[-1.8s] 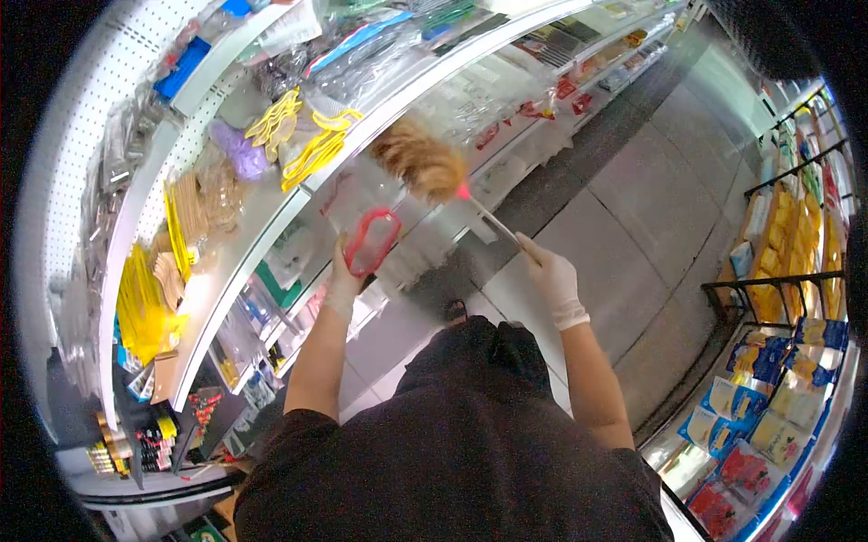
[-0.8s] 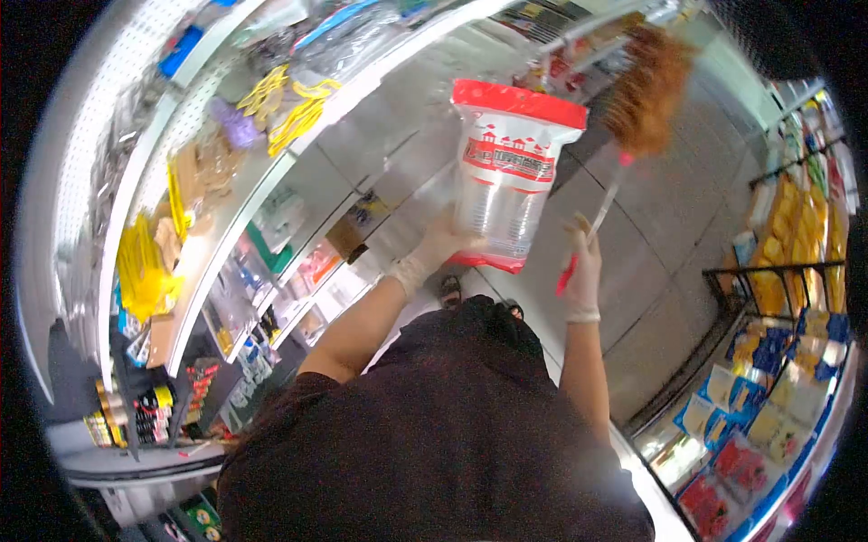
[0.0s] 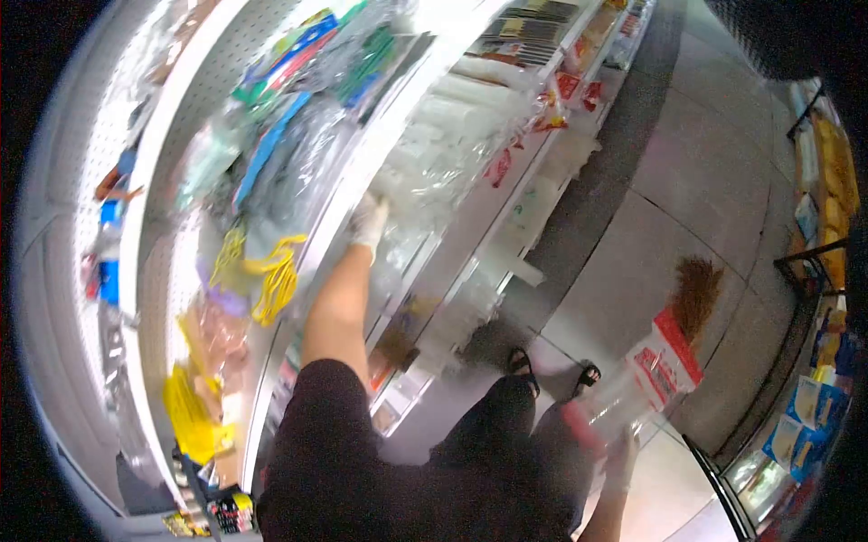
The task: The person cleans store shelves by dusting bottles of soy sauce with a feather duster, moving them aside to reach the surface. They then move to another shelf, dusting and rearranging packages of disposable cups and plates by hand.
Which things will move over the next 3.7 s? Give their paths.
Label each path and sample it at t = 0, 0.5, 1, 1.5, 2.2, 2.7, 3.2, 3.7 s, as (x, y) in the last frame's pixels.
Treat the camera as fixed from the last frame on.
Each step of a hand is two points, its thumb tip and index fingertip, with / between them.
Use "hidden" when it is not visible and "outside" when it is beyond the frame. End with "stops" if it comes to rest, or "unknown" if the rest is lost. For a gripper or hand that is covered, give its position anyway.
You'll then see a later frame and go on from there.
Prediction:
brown feather duster: (692, 305) (644, 300) (657, 314) (637, 308) (647, 310) (654, 310) (687, 281) (740, 225)
clear cup pack with red trim: (637, 383) (593, 376) (607, 389) (594, 385) (598, 386) (596, 382) (630, 347) (696, 294)
left hand: (385, 196)/(360, 177) (366, 229)/(351, 215) (373, 176)/(364, 168) (413, 184)/(398, 164) (381, 228)/(357, 213) (432, 177)/(407, 159) (472, 152)/(464, 134) (505, 140)/(489, 120)
right hand: (628, 426)/(623, 419) (577, 418)/(580, 409) (603, 420)/(598, 413) (594, 418)/(585, 414) (593, 420)/(585, 415) (587, 418)/(583, 413) (628, 375)/(621, 366) (693, 328)/(687, 325)

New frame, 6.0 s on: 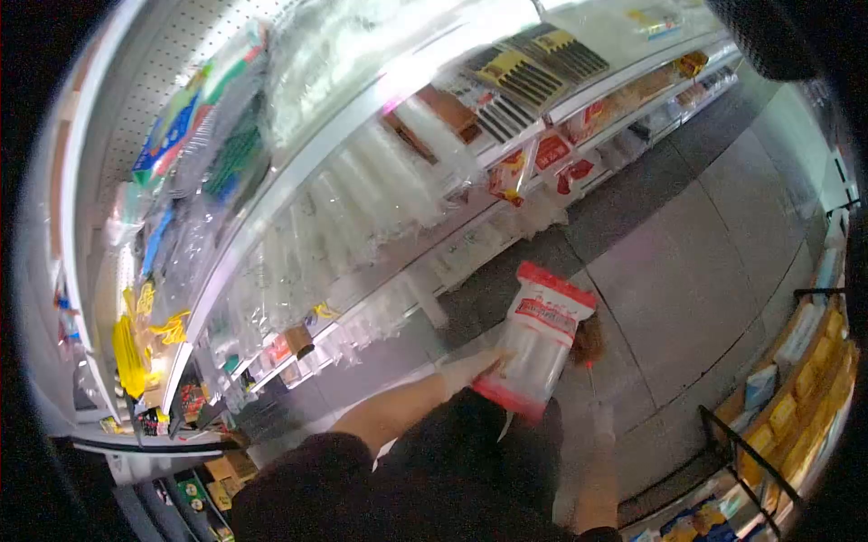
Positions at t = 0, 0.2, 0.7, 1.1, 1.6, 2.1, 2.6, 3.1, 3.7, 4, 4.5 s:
brown feather duster: (587, 341) (539, 292) (495, 311) (436, 313) (395, 277) (399, 315) (486, 328) stops
clear cup pack with red trim: (537, 339) (498, 344) (463, 381) (434, 376) (430, 348) (418, 353) (411, 314) (438, 293) (450, 271) (454, 276) (418, 289)
left hand: (515, 350)/(518, 355) (476, 358)/(479, 363) (447, 379)/(458, 382) (429, 368)/(442, 368) (410, 365)/(421, 359) (390, 357)/(398, 351) (403, 343)/(408, 334) (385, 300)/(386, 298) (366, 256)/(338, 264) (340, 236)/(312, 239) (346, 242)/(332, 238)
right hand: (588, 410)/(598, 404) (582, 375)/(585, 373) (574, 334)/(574, 328) (498, 264)/(495, 257) (459, 263)/(456, 255) (478, 298)/(486, 291) (448, 329)/(444, 307) (453, 302)/(450, 289) (463, 278)/(458, 268) (470, 283)/(466, 268) (432, 286)/(428, 280)

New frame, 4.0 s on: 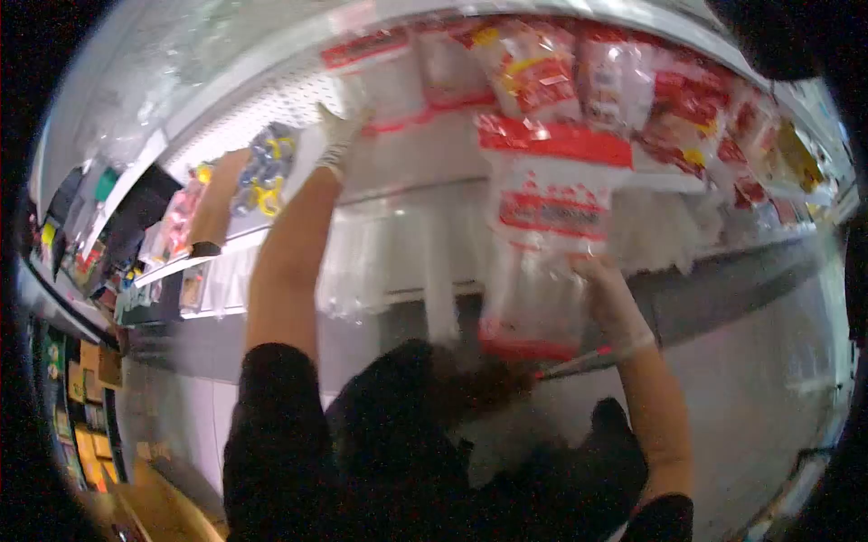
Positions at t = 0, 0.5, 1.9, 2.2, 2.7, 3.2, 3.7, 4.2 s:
clear cup pack with red trim: (545, 237) (472, 214) (330, 103) (324, 105) (318, 111) (317, 112) (311, 110) (305, 107)
clear cup pack with red trim: (380, 81) (373, 84) (307, 99) (307, 99) (307, 99) (307, 99) hidden hidden
clear cup pack with red trim: (454, 65) (454, 65) (453, 53) (436, 63) (417, 79) (408, 85) (392, 79) (392, 79)
left hand: (363, 103)/(321, 96) (366, 114)/(347, 110) (323, 138)/(295, 120) (316, 138)/(291, 121) (308, 136)/(286, 122) (312, 137)/(288, 121) (301, 130)/(259, 125) (386, 162)/(362, 120)
right hand: (580, 262)/(571, 238) (515, 207)/(496, 207) (448, 64)/(478, 63) (438, 67)/(470, 52) (434, 87)/(447, 71) (430, 94)/(438, 79) (559, 335)/(560, 315) (575, 388)/(580, 371)

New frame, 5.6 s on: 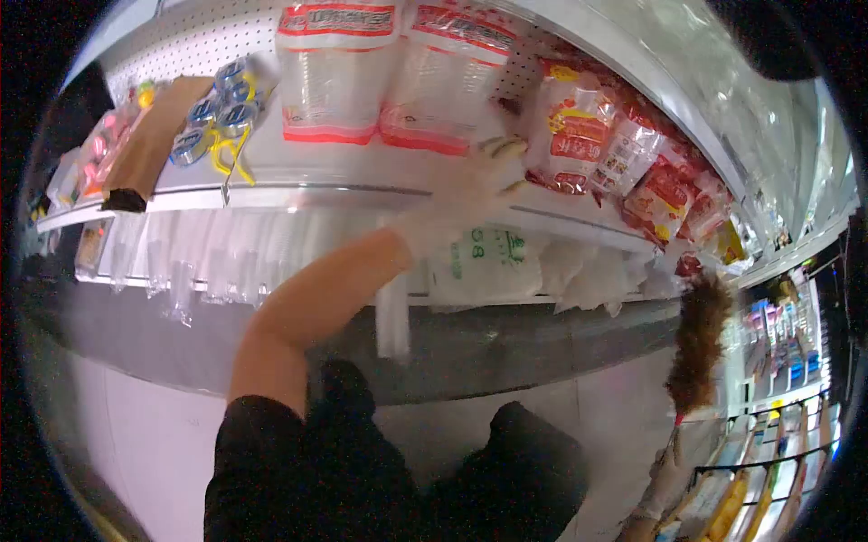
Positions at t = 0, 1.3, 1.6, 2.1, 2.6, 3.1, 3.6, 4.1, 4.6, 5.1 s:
brown feather duster: (696, 363) (651, 323) (648, 319) (626, 324) (612, 314) (516, 381) stops
clear cup pack with red trim: (445, 77) (445, 77) (445, 77) (445, 77) (445, 77) (445, 77) (445, 77) (481, 92) (448, 82) (454, 84)
red and yellow cup bag: (570, 129) (546, 107) (545, 92) (545, 92) (527, 133) (546, 148) (538, 140) (543, 118) (540, 119) (546, 186)
red and yellow cup bag: hidden (618, 150) (586, 112) (602, 133) (607, 125) stops
left hand: (516, 194)/(518, 141) (578, 149)/(604, 113) (586, 155)/(599, 139) (588, 146)/(581, 130) (563, 177)/(576, 143) (568, 200)/(589, 172) (529, 175)/(535, 146) (484, 117)/(476, 87) (481, 145)/(484, 125) (537, 195)/(524, 170)
right hand: (666, 448)/(673, 434) (620, 410)/(627, 397) (619, 403)/(627, 389) (603, 411)/(611, 398) (596, 412)/(598, 399) (579, 367)/(584, 350) (570, 176)/(563, 167) (569, 150)/(580, 122) (564, 151)/(582, 132) (603, 236)/(587, 211)

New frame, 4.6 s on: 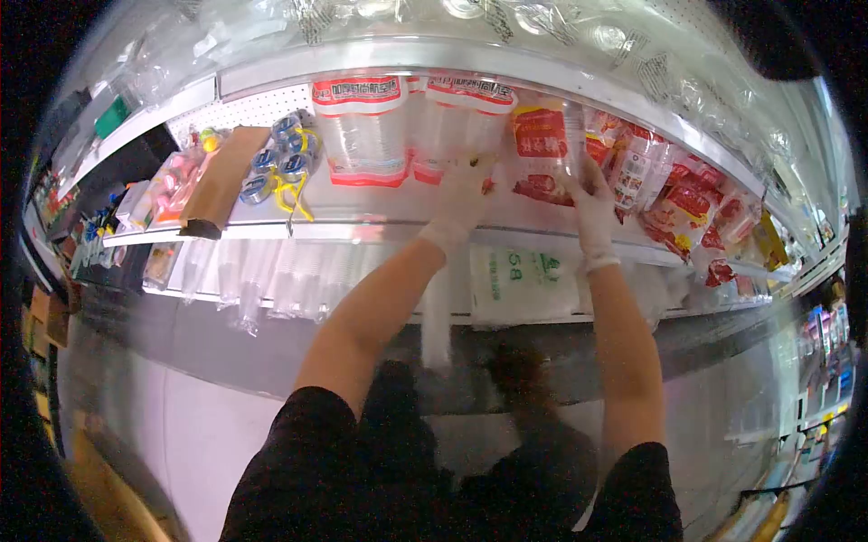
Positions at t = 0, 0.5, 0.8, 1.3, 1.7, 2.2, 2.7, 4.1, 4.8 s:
red and yellow cup bag: (545, 149) (553, 210) (526, 253) (477, 312) (497, 321) (539, 323) (506, 244) hidden hidden
red and yellow cup bag: (599, 140) (599, 140) (599, 140) (566, 145) (590, 168) (492, 294) (502, 316) (496, 316) (505, 315)
red and yellow cup bag: (574, 126) (574, 126) (574, 126) (574, 126) (574, 126) (574, 126) (568, 130) (544, 124) (542, 123)
left hand: (493, 179)/(494, 162) (536, 219)/(529, 197) (508, 266)/(504, 238) (464, 323)/(461, 301) (465, 320)/(471, 300) (431, 304)/(470, 292) (455, 352)/(462, 311) (455, 326)/(469, 304) (462, 326)/(475, 307)
right hand: (565, 176)/(584, 156) (606, 250)/(594, 228) (576, 176)/(598, 152) (556, 165)/(591, 158) (616, 207)/(603, 202) (591, 236)/(573, 232) (567, 91)/(584, 73) (543, 88)/(558, 71) (559, 100)/(567, 85)

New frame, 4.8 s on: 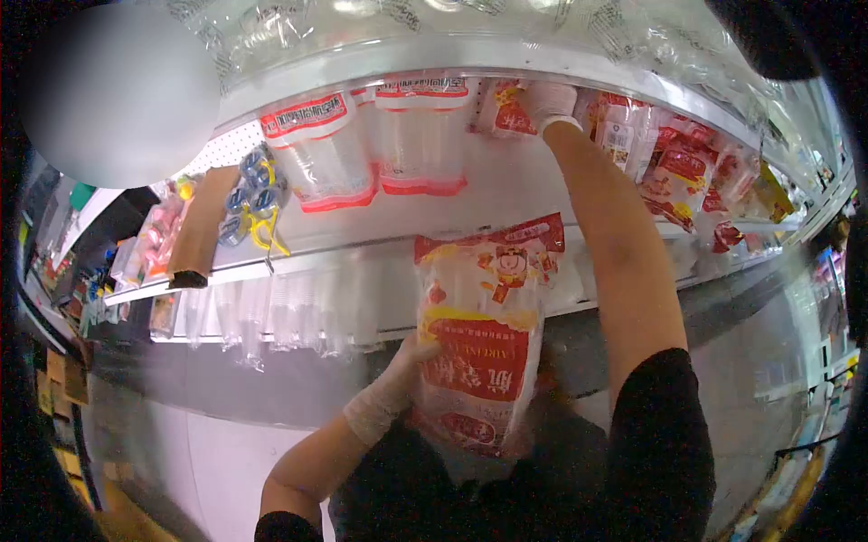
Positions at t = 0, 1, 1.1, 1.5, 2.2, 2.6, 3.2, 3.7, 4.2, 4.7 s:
red and yellow cup bag: hidden (583, 322) (559, 371) (579, 269) (530, 199) (556, 188) (543, 188) hidden hidden hidden
red and yellow cup bag: (481, 336) (511, 281) (526, 252) (559, 178) (533, 139) (536, 134) (534, 135) (554, 142) stops
red and yellow cup bag: (510, 108) (526, 101) (521, 90) hidden hidden hidden hidden hidden hidden hidden
clear cup bag with barcode label: (621, 133) (621, 133) (621, 133) (621, 133) (621, 133) (634, 141) (599, 134) stops
red and yellow cup bag: (678, 180) (678, 180) (678, 180) (678, 180) (678, 180) (678, 180) (678, 180) (693, 183) (689, 182) (660, 150)
left hand: (445, 347)/(460, 322) (462, 267)/(497, 251) (478, 239)/(510, 228) (537, 161)/(546, 161) (538, 156)/(507, 125) (537, 178)/(495, 144) (532, 168)/(490, 129) (543, 177)/(528, 129) (536, 176)/(524, 128) (550, 179)/(532, 131)
right hand: (523, 81)/(529, 64) (547, 123)/(542, 103) (559, 125)/(554, 112) (591, 207)/(578, 193) (569, 159)/(578, 146) (606, 163)/(631, 143) (580, 154)/(635, 137) (672, 185)/(714, 178) (692, 205)/(709, 209) (660, 180)/(690, 167)

